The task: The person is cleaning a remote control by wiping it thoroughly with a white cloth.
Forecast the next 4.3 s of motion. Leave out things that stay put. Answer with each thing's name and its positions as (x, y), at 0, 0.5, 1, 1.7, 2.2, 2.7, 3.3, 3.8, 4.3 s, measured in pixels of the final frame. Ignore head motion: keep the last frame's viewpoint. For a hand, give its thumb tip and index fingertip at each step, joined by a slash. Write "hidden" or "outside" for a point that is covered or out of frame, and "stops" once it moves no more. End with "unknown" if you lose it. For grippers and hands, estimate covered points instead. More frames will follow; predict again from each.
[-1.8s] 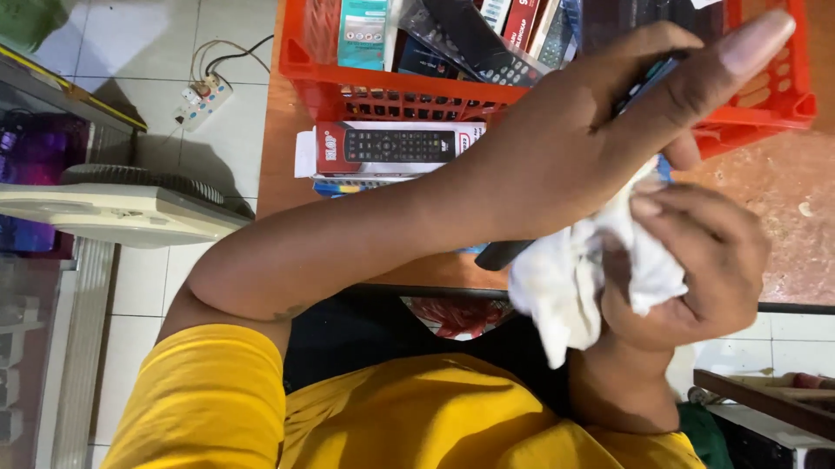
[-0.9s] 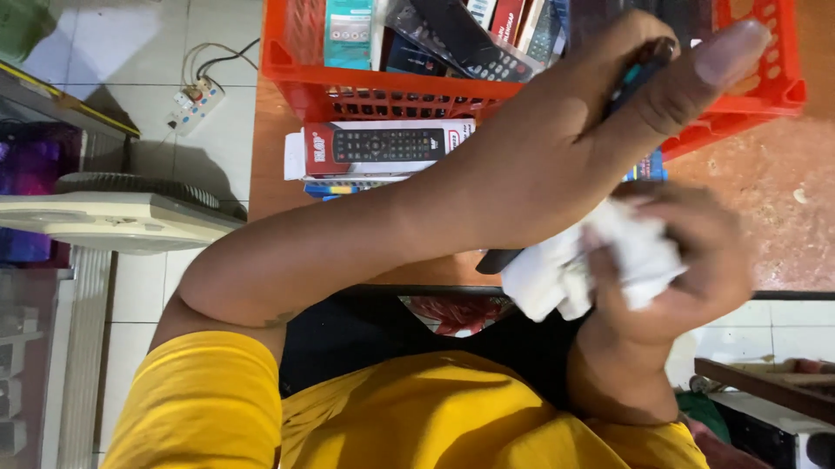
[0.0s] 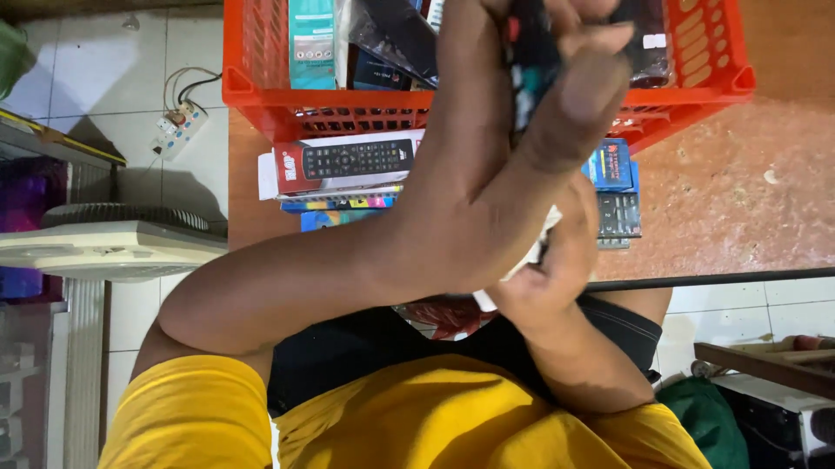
black remote with white buttons: (527, 91) (665, 83) (562, 204) (520, 229) (536, 229) (527, 220) (518, 236) (521, 234) (519, 241)
white cloth: (532, 248) (605, 241) (711, 188) (625, 243) (668, 243) (653, 250) (575, 245) (585, 248) (569, 241)
left hand: (597, 101)/(585, 32) (657, 168)/(661, 88) (542, 219)/(539, 211) (512, 249)/(506, 206) (518, 251)/(504, 213) (512, 245)/(491, 208) (503, 257)/(494, 216) (506, 254)/(503, 211) (504, 255)/(485, 214)
right hand: (487, 228)/(542, 171) (568, 225)/(588, 190) (780, 222)/(814, 151) (578, 269)/(644, 220) (618, 279)/(702, 217) (590, 274)/(692, 211) (541, 261)/(593, 214) (556, 265)/(599, 211) (524, 260)/(553, 211)

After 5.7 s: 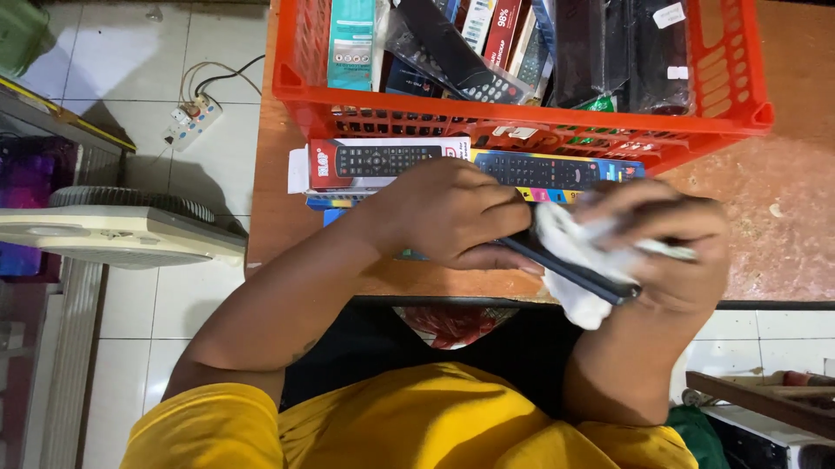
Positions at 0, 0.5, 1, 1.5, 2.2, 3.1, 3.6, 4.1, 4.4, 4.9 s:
black remote with white buttons: (538, 254) (538, 260) (532, 249) (524, 192) (529, 174) (535, 201) (528, 194) (542, 199) (550, 174) (553, 170)
white cloth: (587, 258) (620, 276) (634, 271) (631, 242) (623, 217) (626, 237) (615, 247) (603, 243) (567, 221) (549, 211)
left hand: (531, 272)/(511, 221) (529, 282)/(515, 230) (525, 272)/(523, 220) (513, 215)/(509, 173) (518, 207)/(497, 150) (525, 228)/(503, 166) (525, 222)/(502, 159) (516, 209)/(519, 193) (509, 181)/(502, 192) (507, 170)/(511, 182)
right hand: (631, 276)/(619, 246) (662, 296)/(653, 281) (701, 280)/(682, 280) (677, 257)/(682, 216) (623, 227)/(651, 182) (632, 252)/(653, 211) (618, 260)/(640, 233) (573, 268)/(618, 266) (532, 226)/(562, 226) (506, 221)/(533, 218)

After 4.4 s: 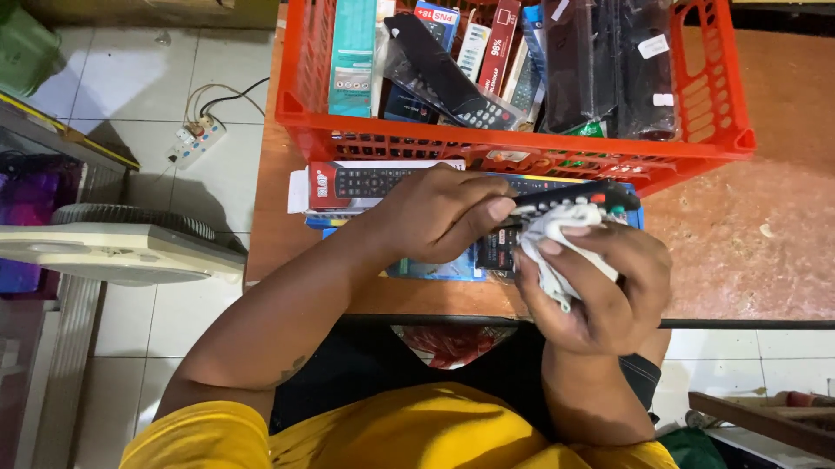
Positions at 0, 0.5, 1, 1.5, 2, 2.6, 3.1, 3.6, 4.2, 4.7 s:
black remote with white buttons: (541, 199) (544, 196) (545, 176) (552, 172) (561, 182) (567, 175) (560, 165) (570, 175) (565, 171) (561, 171)
white cloth: (558, 245) (541, 235) (562, 227) (540, 244) (558, 248) (564, 243) (552, 243) (560, 240) (561, 241) (553, 240)
left hand: (501, 206)/(496, 216) (500, 197)/(505, 207) (511, 193)/(539, 172) (517, 193)/(543, 168) (526, 203)/(544, 176) (527, 196)/(562, 150) (525, 184)/(527, 213) (530, 200)/(560, 158) (528, 197)/(556, 163) (527, 193)/(554, 160)
right hand: (524, 250)/(554, 250) (500, 245)/(525, 242) (542, 202)/(580, 195) (524, 216)/(553, 204) (548, 206)/(570, 202) (562, 197)/(580, 194) (540, 198)/(551, 191) (557, 204)/(570, 198) (554, 199)/(570, 193) (546, 200)/(563, 193)

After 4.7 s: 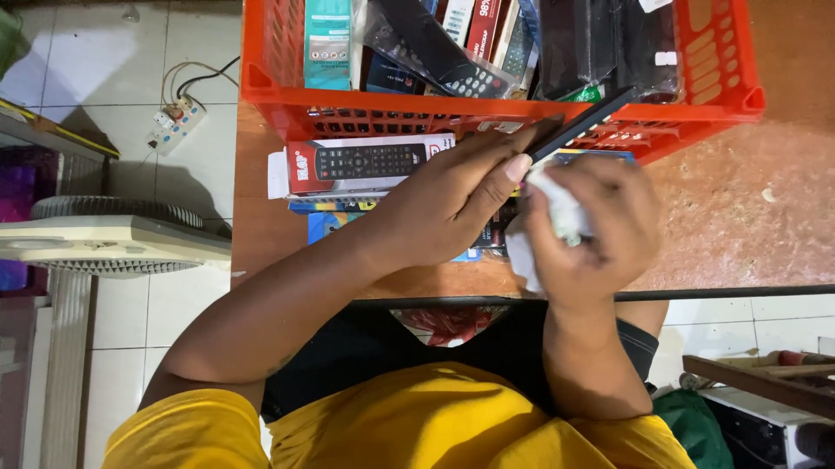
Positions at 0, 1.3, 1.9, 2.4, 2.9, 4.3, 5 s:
white cloth: (548, 216) (565, 201) (566, 199) (575, 198) (568, 201) (561, 214) (568, 199)
left hand: (519, 167)/(548, 129) (503, 152)/(523, 173) (508, 152)/(526, 172) (516, 169)/(550, 140) (516, 165)/(551, 147) (515, 167)/(542, 173) (516, 163)/(519, 197)
right hand: (540, 173)/(559, 165) (545, 158)/(561, 150) (547, 154)/(561, 148) (571, 150)/(585, 149) (555, 155)/(564, 151) (543, 170)/(556, 161) (553, 156)/(567, 149)

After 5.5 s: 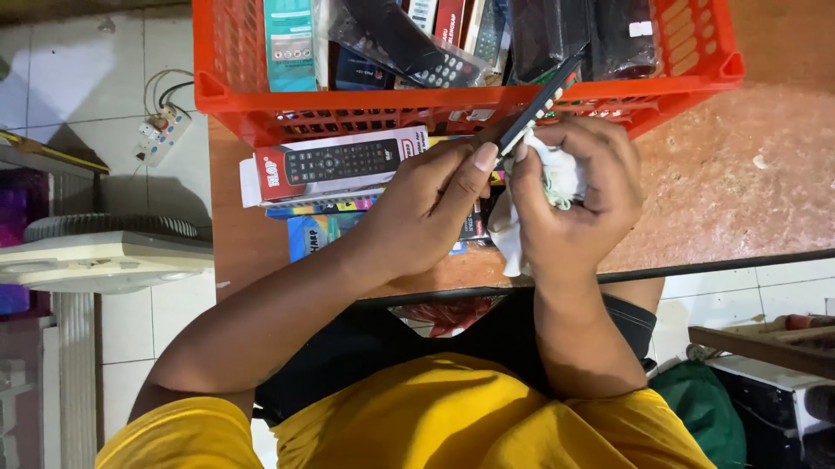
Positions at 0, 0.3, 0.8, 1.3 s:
black remote with white buttons: (522, 122) (526, 127) (501, 117) (495, 111)
white cloth: (545, 182) (557, 180) (569, 194) (531, 209)
left hand: (486, 156)/(488, 192) (485, 154)/(492, 191) (461, 131)/(492, 178) (452, 125)/(466, 120)
right hand: (531, 139)/(541, 134) (545, 136)/(557, 132) (559, 147)/(578, 143) (503, 170)/(518, 165)

